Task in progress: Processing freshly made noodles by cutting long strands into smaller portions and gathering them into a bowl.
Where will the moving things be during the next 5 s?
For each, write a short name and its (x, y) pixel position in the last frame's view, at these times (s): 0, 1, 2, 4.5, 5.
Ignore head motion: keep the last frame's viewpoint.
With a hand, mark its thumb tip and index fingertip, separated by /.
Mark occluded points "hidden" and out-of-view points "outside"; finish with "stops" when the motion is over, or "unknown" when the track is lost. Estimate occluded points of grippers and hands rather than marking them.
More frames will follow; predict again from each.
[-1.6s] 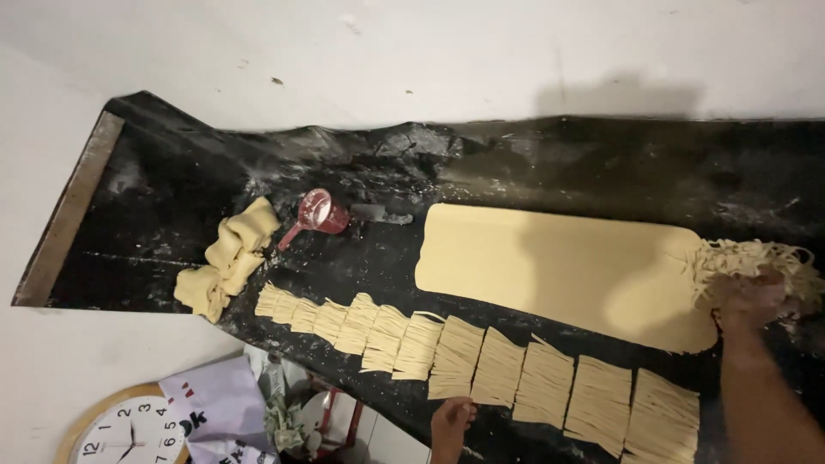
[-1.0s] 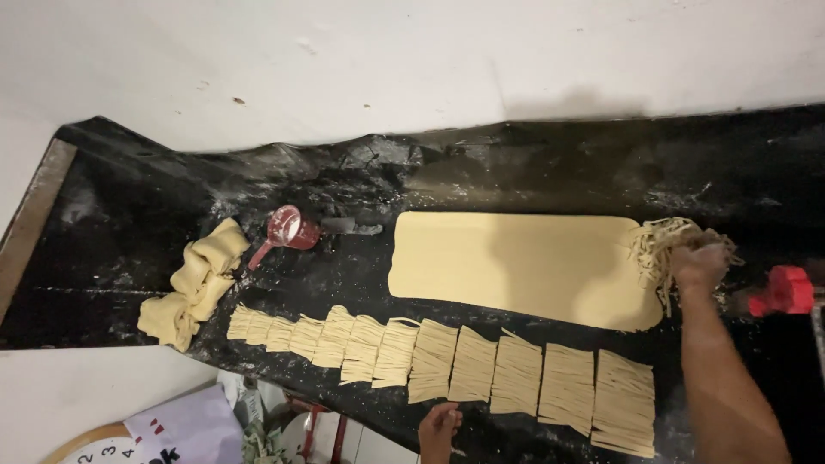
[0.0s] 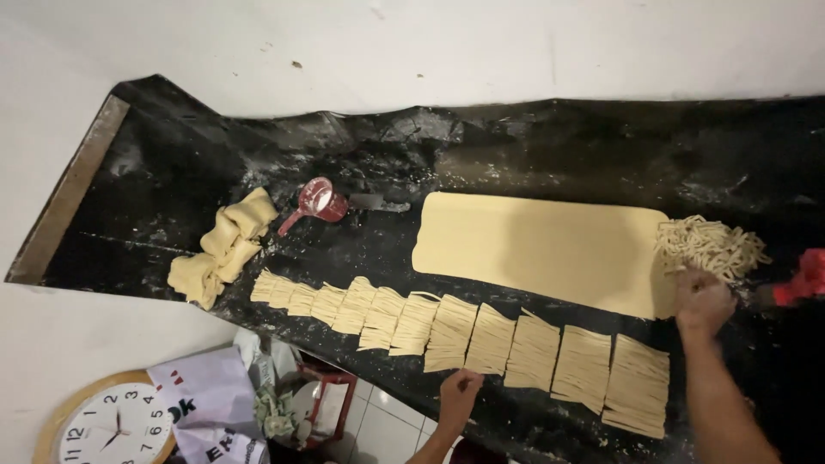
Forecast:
left hand: (476, 379)/(482, 385) (426, 322)/(426, 297) (490, 386)/(494, 395) (490, 423)/(497, 417) (489, 400)/(498, 395)
right hand: (686, 269)/(704, 283) outside outside unknown

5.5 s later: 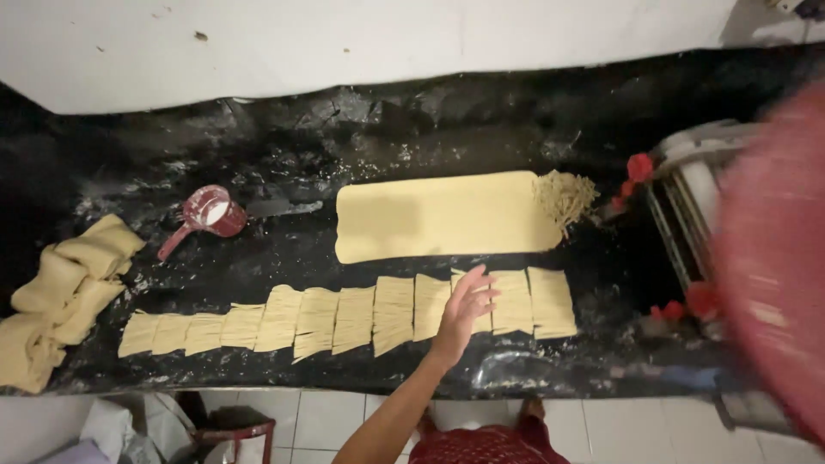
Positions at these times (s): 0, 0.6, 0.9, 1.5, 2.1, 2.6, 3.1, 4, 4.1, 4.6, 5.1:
round red tray: hidden (367, 280) (319, 313) (350, 315) (356, 307) (359, 306) (353, 317) (346, 313) (350, 310) (365, 303) (406, 275)
bundle of cut noodles: (550, 303) (550, 303) (550, 303) (540, 306) (547, 318) (547, 319) (566, 296) (575, 290) (572, 289) (590, 283) (401, 336)
left hand: (483, 300)/(481, 270) (295, 359)/(287, 348) (261, 404)/(256, 394) (301, 416)/(298, 405) (297, 400)/(293, 388) (296, 396)/(286, 383) (295, 407)/(285, 395) (296, 402)/(286, 391) (298, 398)/(289, 387) (311, 369)/(303, 361) (327, 329)/(335, 335)

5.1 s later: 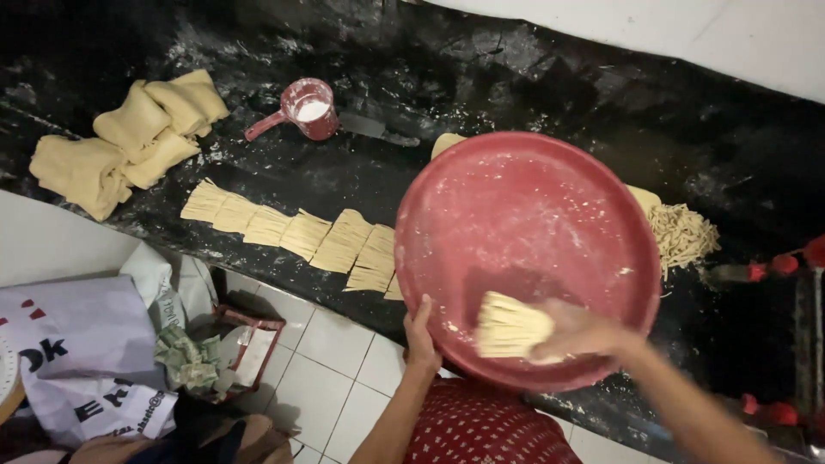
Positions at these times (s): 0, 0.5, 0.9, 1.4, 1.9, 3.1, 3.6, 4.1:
round red tray: (527, 262) (545, 268) (546, 265) (461, 242) (411, 242) (436, 241) (434, 248) (507, 252)
bundle of cut noodles: (513, 327) (488, 341) (484, 339) (432, 319) (403, 321) (422, 317) (422, 324) (469, 330)
bundle of cut noodles: (583, 321) (583, 321) (583, 321) (583, 321) (574, 316) (563, 334) (603, 339) (500, 256)
left hand: (428, 285)/(422, 288) (439, 289)/(429, 294) (423, 300)/(427, 291) (362, 303)/(369, 295) (329, 322)/(334, 302) (351, 312)/(351, 294) (351, 317)/(354, 301) (402, 306)/(412, 293)
right hand: (525, 370)/(511, 331) (487, 356)/(505, 319) (497, 325)/(500, 307) (611, 266)/(605, 258) (573, 363)/(589, 296) (579, 352)/(582, 337) (611, 365)/(609, 363) (519, 292)/(499, 255)

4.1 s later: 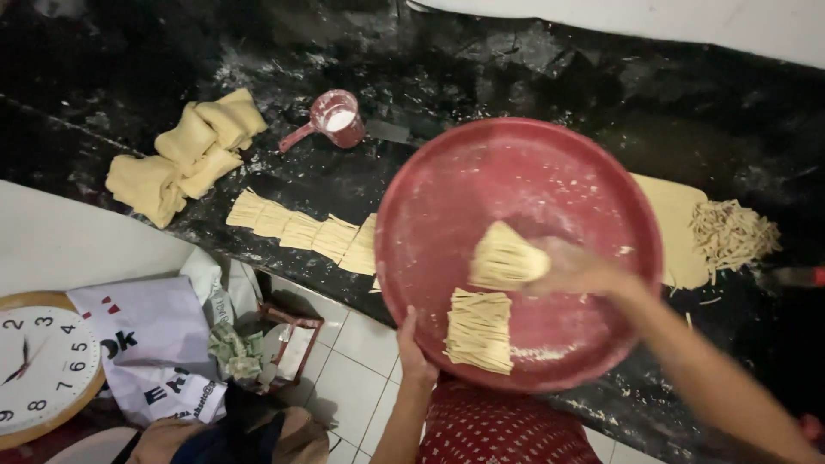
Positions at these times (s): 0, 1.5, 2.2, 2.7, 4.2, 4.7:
round red tray: (518, 254) (405, 260) (417, 265) (429, 264) (524, 277) (510, 274)
bundle of cut noodles: (480, 331) (404, 346) (413, 356) (417, 352) (473, 364) (460, 363)
bundle of cut noodles: (507, 258) (390, 279) (397, 286) (406, 285) (477, 298) (462, 296)
bundle of cut noodles: hidden (566, 306) (554, 314) (555, 324) (486, 243) (474, 233)
left hand: (412, 307)/(424, 295) (328, 345)/(334, 324) (336, 354)/(340, 332) (342, 347)/(348, 326) (403, 330)/(420, 314) (388, 332)/(405, 318)
right hand: (522, 294)/(507, 257) (564, 340)/(583, 286) (563, 326)/(571, 307) (564, 343)/(569, 310) (496, 257)/(491, 226) (486, 227)/(486, 205)

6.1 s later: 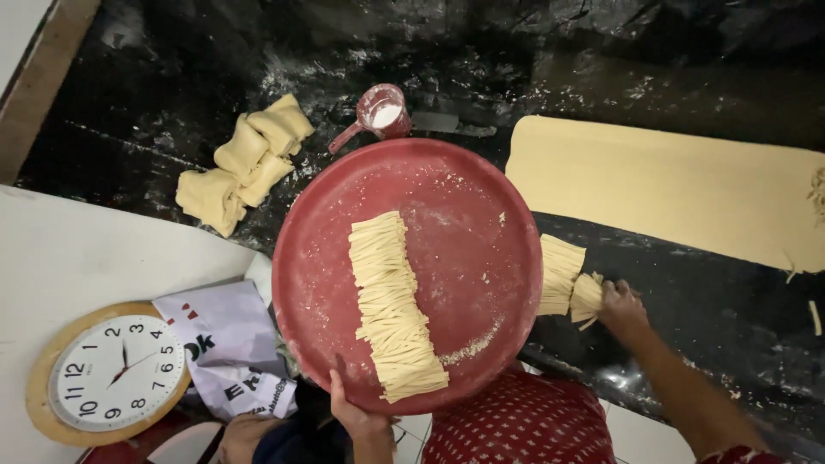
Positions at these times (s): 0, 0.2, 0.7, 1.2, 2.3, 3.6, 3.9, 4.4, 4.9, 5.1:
round red tray: (407, 276) (413, 273) (436, 270) (454, 266) (518, 271) (415, 283) (351, 300) (323, 258) (348, 231) (359, 233)
bundle of cut noodles: (407, 363) (412, 361) (426, 359) (436, 357) (478, 366) (409, 383) (368, 393) (316, 341) (319, 310) (324, 308)
bundle of cut noodles: (391, 304) (395, 301) (412, 298) (426, 294) (479, 296) (392, 318) (340, 333) (307, 289) (322, 259) (329, 258)
bundle of cut noodles: (379, 245) (386, 242) (407, 238) (425, 233) (484, 227) (384, 258) (321, 277) (302, 237) (330, 207) (338, 207)
bundle of cut noodles: (588, 299) (591, 303) (591, 308) (592, 324) (478, 162) (376, 200) (304, 222) (295, 186) (334, 155) (344, 157)
bundle of cut noodles: (559, 273) (559, 273) (559, 273) (559, 273) (559, 273) (559, 273) (553, 277) (540, 276) (536, 303) (537, 305)
left hand: (333, 370)/(338, 346) (337, 366)/(344, 345) (350, 355)/(358, 334) (361, 348)/(367, 327) (402, 334)/(427, 315) (330, 387)/(336, 359) (287, 414)/(298, 387) (245, 343)/(255, 328) (253, 293)/(270, 281) (260, 289)/(282, 277)
right hand: (604, 306)/(606, 287) (597, 317)/(608, 292) (603, 325)/(610, 303) (594, 331)/(600, 306) (502, 183)/(476, 134) (620, 147)/(619, 145) (552, 330)/(554, 261) (548, 295)/(563, 264) (544, 319)/(560, 300) (545, 318)/(559, 306)

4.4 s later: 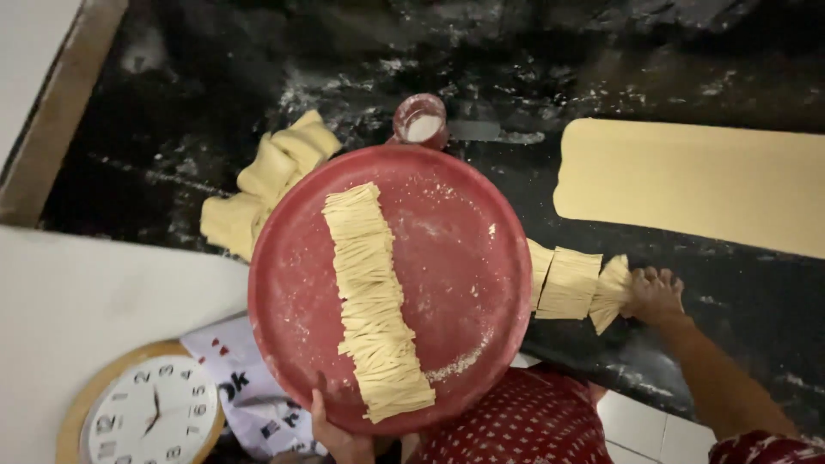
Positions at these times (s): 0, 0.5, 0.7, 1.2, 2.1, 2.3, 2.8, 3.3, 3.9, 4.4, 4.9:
round red tray: (389, 290) (416, 259) (429, 260) (432, 259) (433, 250) (431, 248) (444, 241) (456, 242) (448, 246) (370, 267) (363, 280)
bundle of cut noodles: (392, 384) (391, 349) (398, 346) (403, 345) (408, 334) (409, 332) (420, 329) (428, 336) (421, 336) (374, 354) (371, 365)
bundle of cut noodles: (375, 326) (389, 292) (397, 290) (402, 289) (408, 280) (408, 278) (419, 275) (429, 278) (419, 279) (358, 300) (351, 312)
bundle of cut noodles: (365, 268) (393, 233) (403, 234) (406, 233) (410, 227) (411, 225) (420, 220) (432, 219) (422, 223) (347, 248) (339, 262)
bundle of cut noodles: (355, 213) (395, 178) (407, 179) (408, 180) (411, 175) (411, 174) (420, 169) (432, 167) (422, 170) (336, 198) (327, 214)
bundle of cut noodles: (611, 291) (613, 321) (614, 323) (607, 324) (615, 327) (625, 322) (622, 276) (495, 311) (482, 305) (433, 302) (426, 309)
left hand: (318, 393)/(323, 373) (320, 335)/(333, 319) (326, 330)/(345, 313) (334, 328)/(345, 309) (343, 320)/(355, 305) (344, 318)/(356, 304) (357, 311)/(369, 297) (366, 309)/(377, 303) (361, 322)/(369, 309) (311, 360)/(314, 345) (310, 374)/(314, 362)
right hand: (622, 312)/(635, 277) (624, 339)/(640, 317) (625, 338)/(640, 324) (622, 343)/(633, 321) (615, 346)/(637, 338) (630, 345)/(628, 343) (635, 316)/(627, 283) (512, 343)/(503, 295) (481, 288)/(493, 276) (562, 331)/(566, 259) (569, 301)/(582, 276)

